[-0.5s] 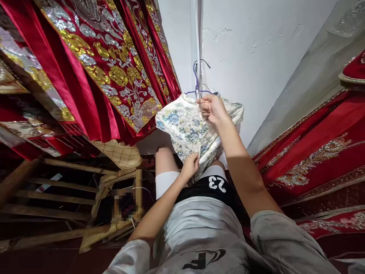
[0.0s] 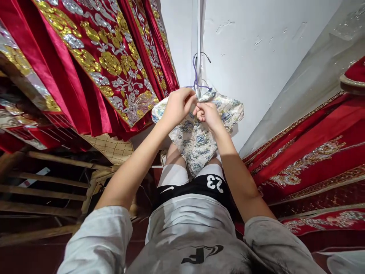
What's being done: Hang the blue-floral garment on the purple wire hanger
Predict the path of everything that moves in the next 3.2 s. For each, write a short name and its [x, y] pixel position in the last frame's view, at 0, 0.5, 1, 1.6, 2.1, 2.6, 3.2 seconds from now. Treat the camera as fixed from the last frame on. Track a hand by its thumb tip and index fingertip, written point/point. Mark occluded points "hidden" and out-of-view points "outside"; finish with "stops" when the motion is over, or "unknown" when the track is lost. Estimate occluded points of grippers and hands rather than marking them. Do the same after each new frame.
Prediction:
blue-floral white garment: [197, 135] [196, 132] [200, 135] [201, 153] [191, 148] [188, 145] [192, 144]
purple wire hanger: [196, 82] [196, 82] [196, 82] [196, 82] [196, 82] [196, 82] [204, 99]
right hand: [195, 105]/[194, 114] [195, 141]/[194, 151] [198, 151]/[200, 158] [199, 135]/[198, 132] [201, 117]/[197, 116] [211, 119]/[208, 118] [207, 123]/[201, 118]

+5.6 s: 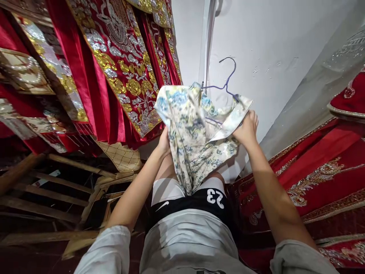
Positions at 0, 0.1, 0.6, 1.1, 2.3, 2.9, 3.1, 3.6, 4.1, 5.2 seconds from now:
blue-floral white garment: [194, 137] [197, 135] [194, 148] [194, 147] [201, 148] [200, 138] [203, 150] [201, 178] [201, 157] [185, 156]
purple wire hanger: [220, 99] [216, 96] [201, 111] stops
left hand: [170, 121]/[180, 122] [173, 128]/[180, 130] [181, 159]/[177, 152] [184, 162]/[176, 157] [203, 117]/[205, 119] [154, 129]/[162, 129] [169, 144]/[173, 147] [212, 158]/[216, 157] [186, 160]/[178, 165] [168, 123]/[167, 123]
right hand: [226, 123]/[237, 111] [225, 119]/[235, 111] [208, 148]/[206, 147] [200, 163]/[200, 170] [202, 120]/[206, 130] [199, 154]/[201, 161] [200, 160]/[204, 167] [211, 143]/[199, 155] [211, 128]/[209, 125] [205, 138]/[209, 139]

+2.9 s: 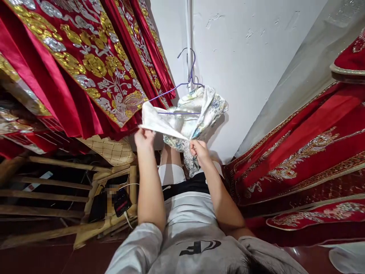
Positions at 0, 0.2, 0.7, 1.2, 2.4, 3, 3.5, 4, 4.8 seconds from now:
blue-floral white garment: [191, 123] [196, 135] [194, 164] [194, 143] [177, 143] [195, 137] [201, 128] [190, 133] [184, 130]
purple wire hanger: [185, 93] [185, 93] [185, 93] [185, 93] [185, 93] [198, 89] [191, 80] [192, 85] hidden
left hand: [140, 118]/[149, 117] [159, 133]/[165, 136] [203, 143]/[207, 141] [178, 148]/[171, 153] [152, 109]/[151, 110] [164, 99]/[169, 100] [159, 96]/[154, 96] [151, 103]/[152, 108] unknown
right hand: [191, 140]/[194, 147] [193, 146]/[197, 152] [202, 126]/[191, 141] [201, 110]/[199, 107] [196, 122]/[201, 123] [231, 112]/[246, 91] [230, 79]/[222, 99] unknown

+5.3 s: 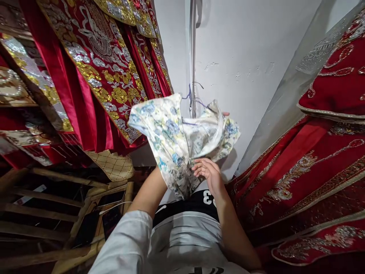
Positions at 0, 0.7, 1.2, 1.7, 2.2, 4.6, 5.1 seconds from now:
blue-floral white garment: [181, 145] [178, 146] [182, 148] [183, 147] [185, 148] [198, 173] [194, 170]
right hand: [201, 160]/[197, 164] [184, 167]/[185, 173] [189, 170]/[190, 173] [191, 167]/[192, 171] [184, 167]/[186, 173] [207, 153]/[201, 160] [192, 135]/[185, 148]

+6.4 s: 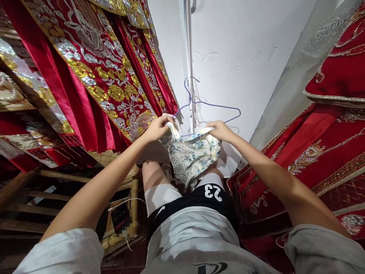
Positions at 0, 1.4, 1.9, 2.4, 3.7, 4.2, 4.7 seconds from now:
blue-floral white garment: [192, 155] [194, 140] [143, 177] [188, 146] [187, 137] [193, 139] [191, 149]
purple wire hanger: [197, 114] [182, 99] [138, 146] [194, 110] [186, 107] stops
left hand: [169, 127]/[172, 125] [163, 113]/[160, 117] [149, 106]/[159, 124] [158, 128]/[171, 129] [194, 167]/[193, 162] [196, 170]/[196, 173] [194, 122]/[197, 122]
right hand: [209, 132]/[204, 132] [231, 105]/[226, 107] [184, 157]/[174, 129] [218, 127]/[222, 110] [193, 162]/[195, 168] [198, 117]/[198, 122] [195, 122]/[194, 129]

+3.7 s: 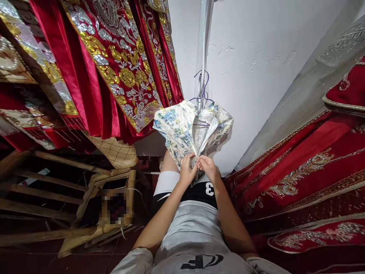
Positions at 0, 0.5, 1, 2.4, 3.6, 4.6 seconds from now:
blue-floral white garment: [192, 133] [198, 135] [197, 145] [193, 164] [196, 146] [199, 141]
purple wire hanger: [202, 105] [202, 105] [202, 105] [202, 105] [202, 105] [205, 98]
left hand: [196, 163]/[195, 158] [197, 167]/[197, 169] [204, 118]/[206, 118] [197, 142]/[199, 138] [175, 114]/[182, 111] [175, 109]/[178, 109]
right hand: [196, 158]/[197, 164] [207, 113]/[206, 118] [204, 118]/[203, 125] [196, 146]/[189, 147] [210, 130]/[214, 133] [225, 122]/[220, 122]

